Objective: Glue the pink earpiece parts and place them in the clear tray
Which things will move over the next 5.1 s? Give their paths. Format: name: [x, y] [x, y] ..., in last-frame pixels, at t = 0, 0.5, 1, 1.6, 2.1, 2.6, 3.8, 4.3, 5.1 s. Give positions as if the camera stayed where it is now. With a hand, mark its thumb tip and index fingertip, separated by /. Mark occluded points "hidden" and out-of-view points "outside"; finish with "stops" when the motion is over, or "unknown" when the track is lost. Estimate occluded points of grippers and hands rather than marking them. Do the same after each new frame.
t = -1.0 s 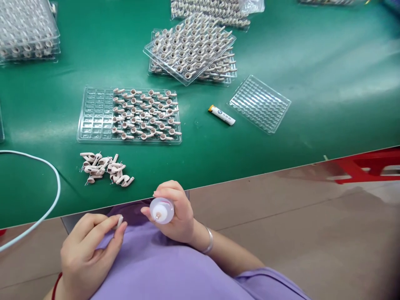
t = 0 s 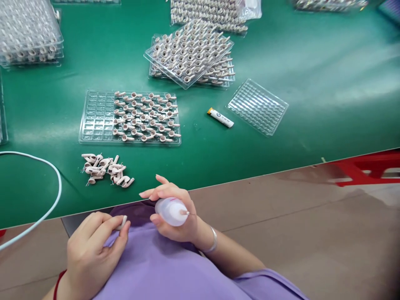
translucent glue bottle with needle tip: [171, 211] [194, 177] [194, 176] [198, 177] [196, 176] [188, 172] [150, 199] [151, 205] [148, 208]
pink earpiece shell: [123, 223] [105, 114] [104, 93] [111, 98] stops
pink earpiece shell: hidden hidden hidden hidden hidden [126, 158] [110, 199] stops
left hand: [123, 224]/[123, 224] [103, 114]/[107, 115] [100, 91]/[106, 95] [108, 115]/[108, 117] [118, 167]/[116, 166] [132, 159]/[129, 161] [110, 206]/[112, 201] [105, 204]/[108, 196] [106, 206]/[109, 195]
right hand: [151, 220]/[159, 200] [172, 178]/[183, 167] [173, 178]/[184, 168] [176, 179]/[187, 167] [174, 177]/[187, 168] [168, 175]/[180, 164] [145, 210]/[148, 187] [146, 217]/[147, 193] [143, 220]/[142, 195]

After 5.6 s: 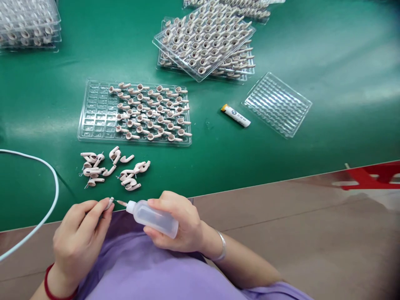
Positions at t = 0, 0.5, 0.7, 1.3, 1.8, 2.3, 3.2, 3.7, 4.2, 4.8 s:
translucent glue bottle with needle tip: [154, 218] [161, 219] [156, 218] [136, 234] [137, 236] [161, 257] [167, 283] [171, 287] [175, 261] [177, 255]
pink earpiece shell: [109, 203] [109, 203] [113, 221] [121, 217] [122, 216] [132, 242] [136, 256] [138, 258] [139, 253] [140, 254]
left hand: [106, 210]/[110, 200] [105, 211]/[109, 200] [112, 227]/[115, 219] [125, 218]/[127, 225] [124, 222]/[127, 226] [132, 246]/[143, 246] [138, 256]/[135, 275] [140, 256]/[137, 275] [140, 258]/[148, 253] [140, 259]/[149, 252]
right hand: [147, 229]/[148, 204] [156, 235]/[157, 204] [152, 230]/[152, 199] [136, 221]/[131, 217] [136, 220]/[130, 218] [139, 251]/[141, 244] [154, 272]/[144, 267] [154, 273]/[146, 269] [145, 265]/[153, 246] [146, 261]/[155, 248]

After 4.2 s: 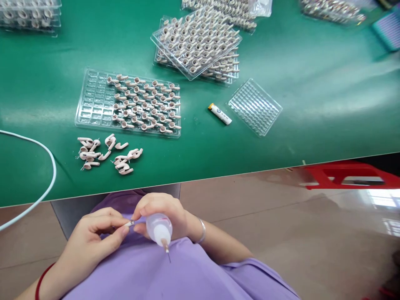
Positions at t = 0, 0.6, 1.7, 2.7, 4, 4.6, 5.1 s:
translucent glue bottle with needle tip: [159, 228] [161, 223] [157, 212] [162, 190] [161, 192] [149, 204] [153, 204]
pink earpiece shell: [129, 224] [130, 224] [127, 217] [124, 212] [124, 213] [125, 213] [126, 218]
left hand: [129, 228]/[136, 226] [130, 229]/[138, 224] [126, 224]/[132, 225] [123, 216]/[130, 215] [123, 215]/[130, 217] [125, 216]/[131, 216] [119, 223]/[129, 218]
right hand: [134, 234]/[141, 217] [135, 230]/[143, 217] [136, 238]/[143, 204] [141, 201]/[156, 178] [140, 206]/[153, 182] [131, 219]/[140, 192] [133, 223]/[139, 197]

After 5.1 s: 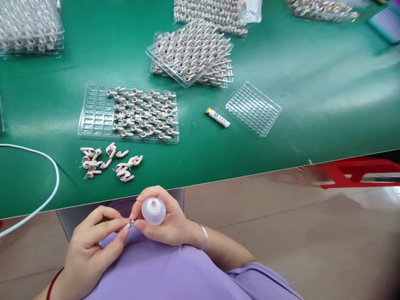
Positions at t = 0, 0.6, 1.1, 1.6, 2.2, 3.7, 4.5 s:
translucent glue bottle with needle tip: [154, 211] [156, 217] [157, 218] [158, 218] [155, 211] [164, 204] [180, 167]
pink earpiece shell: [128, 225] [131, 230] [132, 232] [133, 231] [131, 229] [124, 219] [128, 220]
left hand: [122, 230]/[132, 225] [120, 235]/[131, 230] [115, 234]/[133, 228] [109, 233]/[129, 227] [123, 233]/[136, 228] [124, 218]/[129, 226] [130, 222]/[134, 220]
right hand: [135, 230]/[140, 204] [139, 237]/[139, 205] [140, 243]/[139, 210] [139, 242]/[142, 209] [140, 241]/[142, 203] [143, 215]/[152, 191] [151, 218]/[142, 214]

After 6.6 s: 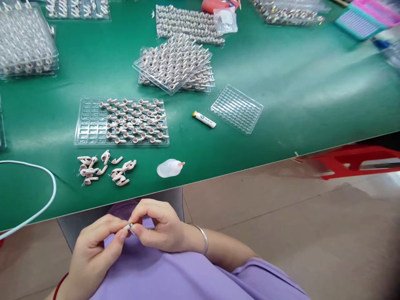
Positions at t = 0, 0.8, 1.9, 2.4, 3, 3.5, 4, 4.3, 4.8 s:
left hand: [126, 232]/[136, 228] [120, 223]/[126, 230] [121, 228]/[128, 223] [125, 222]/[131, 227] [125, 230]/[129, 226] [121, 234]/[128, 225] [121, 235]/[129, 226] [121, 236]/[130, 227] [120, 237]/[129, 230]
right hand: [133, 226]/[133, 229] [135, 220]/[133, 221] [138, 229]/[132, 223] [137, 223]/[127, 218] [136, 228]/[137, 229] [136, 234]/[140, 224] [136, 232]/[143, 223] [138, 231]/[144, 220] [135, 234]/[139, 220]

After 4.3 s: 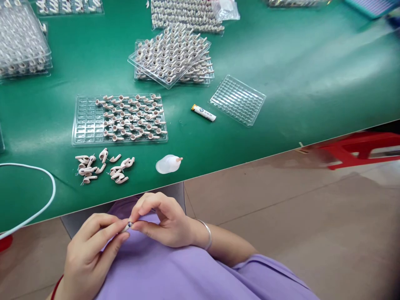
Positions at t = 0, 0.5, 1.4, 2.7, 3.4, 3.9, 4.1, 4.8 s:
left hand: [120, 234]/[129, 224] [120, 235]/[128, 228] [120, 233]/[130, 226] [121, 231]/[131, 226] [126, 226]/[131, 223] [121, 225]/[126, 225] [122, 226]/[127, 226] [126, 228]/[131, 226]
right hand: [136, 229]/[142, 218] [134, 231]/[137, 218] [134, 230]/[135, 219] [132, 231]/[131, 226] [133, 235]/[135, 224] [139, 230]/[142, 220] [142, 229]/[142, 220] [136, 230]/[134, 224]

